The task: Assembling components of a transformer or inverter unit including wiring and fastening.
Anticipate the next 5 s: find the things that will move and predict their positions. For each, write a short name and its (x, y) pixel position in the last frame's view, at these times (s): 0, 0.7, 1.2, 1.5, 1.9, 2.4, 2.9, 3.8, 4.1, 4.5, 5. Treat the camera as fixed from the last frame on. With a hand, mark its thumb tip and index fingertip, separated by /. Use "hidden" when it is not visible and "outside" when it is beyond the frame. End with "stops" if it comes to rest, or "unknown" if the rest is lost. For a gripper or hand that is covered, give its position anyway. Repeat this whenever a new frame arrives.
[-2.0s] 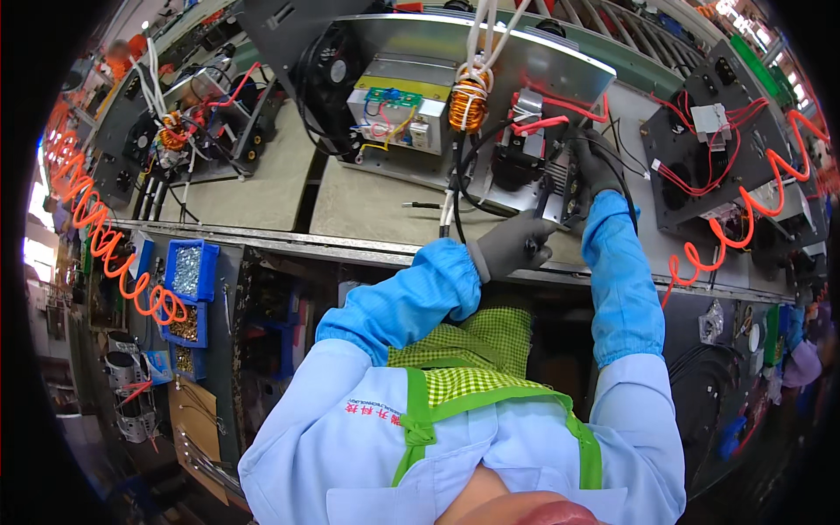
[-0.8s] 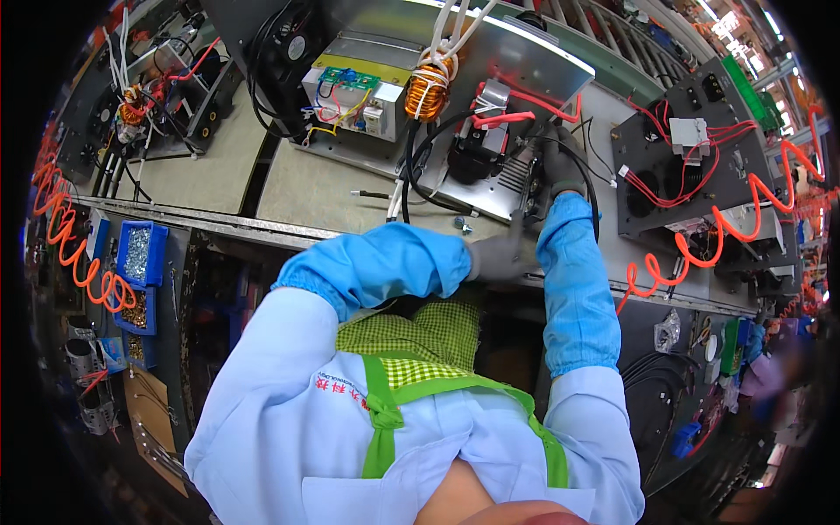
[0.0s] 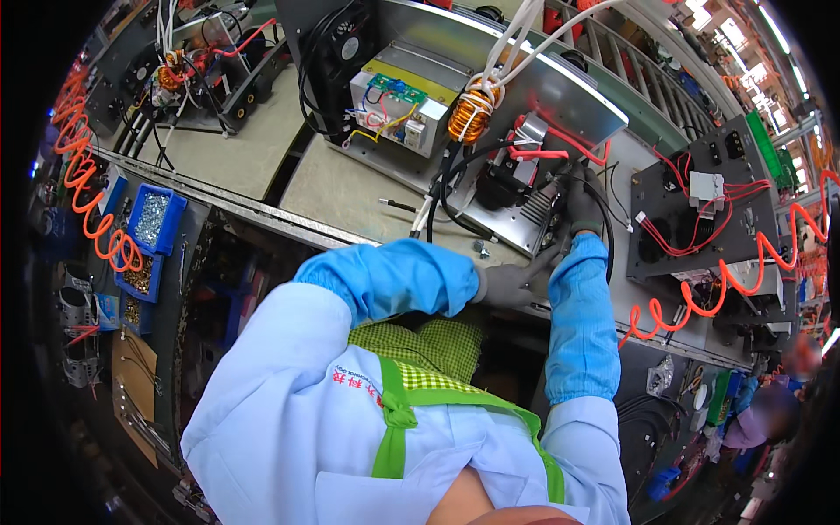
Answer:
silver combination wrench: (550, 231) (547, 230) (529, 233) (558, 233) (538, 242) (530, 246) (544, 240) (543, 236) (506, 277) (511, 276) (468, 262)
thick black cable: (605, 214) (605, 214) (605, 214) (605, 214) (605, 214) (605, 214) (605, 214) (605, 214) (592, 277) (653, 282) (649, 246)
left hand: (539, 295)/(555, 240) (534, 289)/(535, 237) (525, 283)/(526, 238) (542, 271)/(552, 262) (534, 278)/(533, 263) (514, 291)/(523, 230) (541, 282)/(540, 230) (551, 236)/(551, 236) (476, 302)/(484, 266) (481, 281)/(491, 270) (474, 282)/(490, 267)
right hand: (577, 167)/(575, 173) (574, 164)/(574, 167) (560, 161)/(562, 164) (570, 163)/(571, 168) (566, 161)/(568, 166) (566, 163)/(567, 171) (573, 164)/(575, 169) (561, 219)/(583, 209) (563, 319)/(593, 311) (632, 300)/(618, 303) (627, 238)/(613, 239)

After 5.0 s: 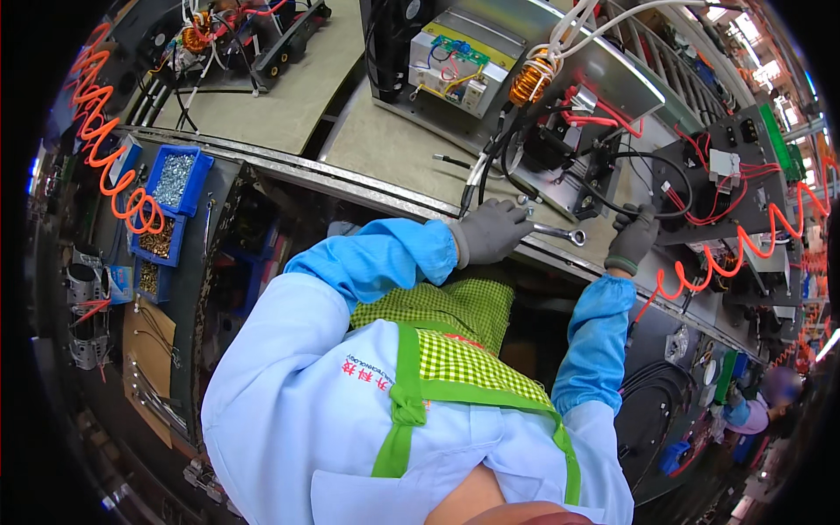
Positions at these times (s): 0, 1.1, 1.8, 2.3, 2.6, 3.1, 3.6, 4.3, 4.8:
thick black cable: (676, 210) (618, 178) (554, 167) (533, 177) stops
pair of white cables: (570, 22) (570, 22) (570, 22) (570, 22) outside (694, 120) (625, 155) (647, 128) (601, 94)
left hand: (514, 240)/(529, 226) (584, 190)/(588, 181) (532, 177)/(530, 171) (679, 140)/(679, 110) (652, 29)/outside (675, 109)/(675, 97) (616, 158)/(619, 147) (655, 117)/(655, 103) (513, 213)/(517, 211)
right hand: (654, 204)/(641, 205) (543, 195)/(548, 182) (578, 147)/(591, 120) (515, 201)/(523, 181) (517, 204)/(517, 176) (560, 204)/(557, 168) (628, 195)/(613, 211) (652, 179)/(641, 172) (600, 173)/(604, 169)

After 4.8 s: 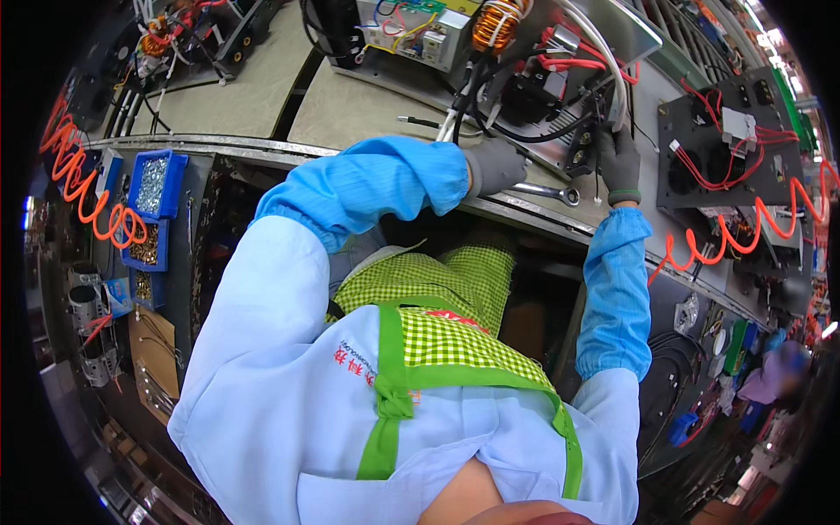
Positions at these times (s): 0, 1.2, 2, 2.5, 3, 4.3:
pair of white cables: (600, 45) (596, 41) (591, 35) (596, 52) (582, 40) (586, 40)
left hand: (507, 176)/(511, 173) (578, 135)/(576, 135) (577, 144)/(578, 146) (578, 139)/(574, 144) (565, 140)/(561, 139) (571, 135)/(568, 133)
right hand: (603, 131)/(607, 126) (597, 127)/(601, 121) (597, 126)/(599, 118) (593, 118)/(603, 116) (585, 115)/(597, 108) (593, 105)/(601, 110)

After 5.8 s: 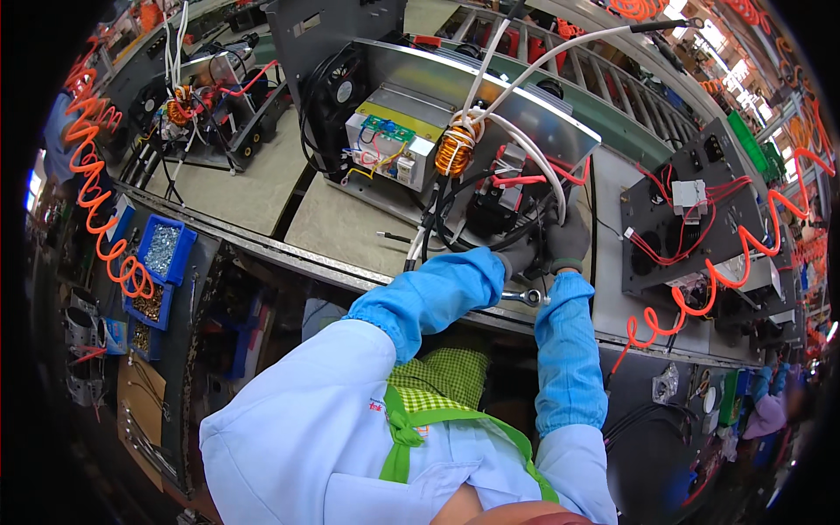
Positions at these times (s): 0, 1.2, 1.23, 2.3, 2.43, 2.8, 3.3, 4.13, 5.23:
silver combination wrench: (514, 295) (514, 295) (514, 295) (514, 295) (514, 295) (510, 295) (474, 326) (515, 279) (516, 289)
left hand: (540, 241)/(537, 240) (544, 245)/(547, 239) (545, 246)/(548, 238) (535, 249)/(532, 246) (520, 277)/(524, 262) (484, 297)/(490, 289) (451, 332)/(460, 325) (528, 271)/(529, 275) (522, 297)/(527, 290)

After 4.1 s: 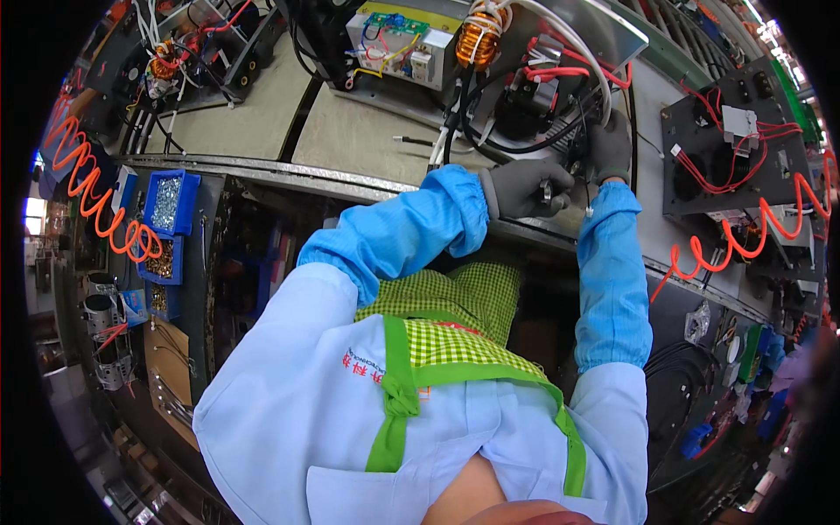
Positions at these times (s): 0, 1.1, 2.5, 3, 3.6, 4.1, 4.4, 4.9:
silver combination wrench: (551, 188) (548, 197) (576, 180) (567, 188) (555, 199) (562, 196) (552, 202) (566, 192)
pair of white cables: (577, 42) (575, 49) (561, 63) stops
left hand: (564, 179)/(566, 184) (559, 208)/(564, 201) (599, 193)/(599, 198) (589, 222)/(577, 223) (547, 257)/(549, 186) (573, 254)/(565, 181) (555, 254)/(553, 184) (574, 243)/(557, 169)

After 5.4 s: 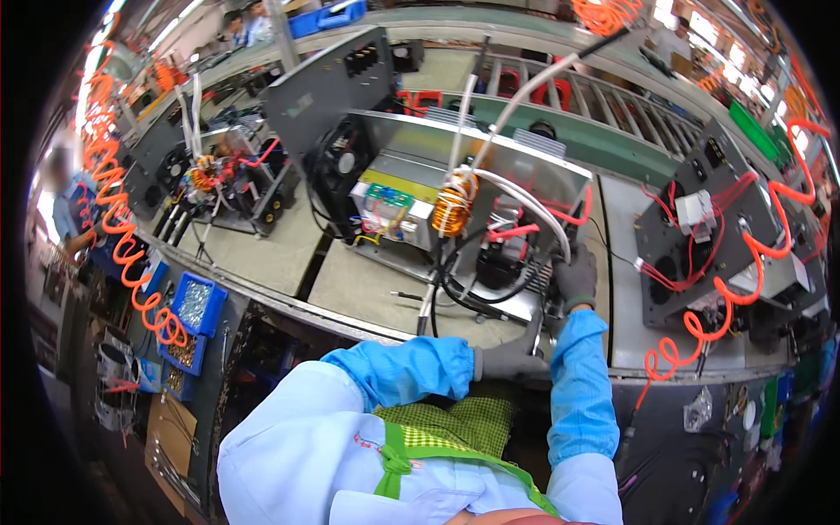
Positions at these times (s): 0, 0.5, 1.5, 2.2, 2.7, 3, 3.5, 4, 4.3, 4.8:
silver combination wrench: (539, 328) (536, 324) (536, 329) (539, 329) (537, 331) (538, 335) (534, 337) (530, 344) stops
left hand: (546, 367)/(532, 312) (535, 376)/(531, 319) (540, 356)/(537, 315) (541, 355)/(539, 320) (540, 352)/(538, 319) (539, 351)/(537, 318) (536, 351)/(535, 320) (528, 348)/(529, 325) (528, 349)/(529, 337) (530, 347)/(535, 337)

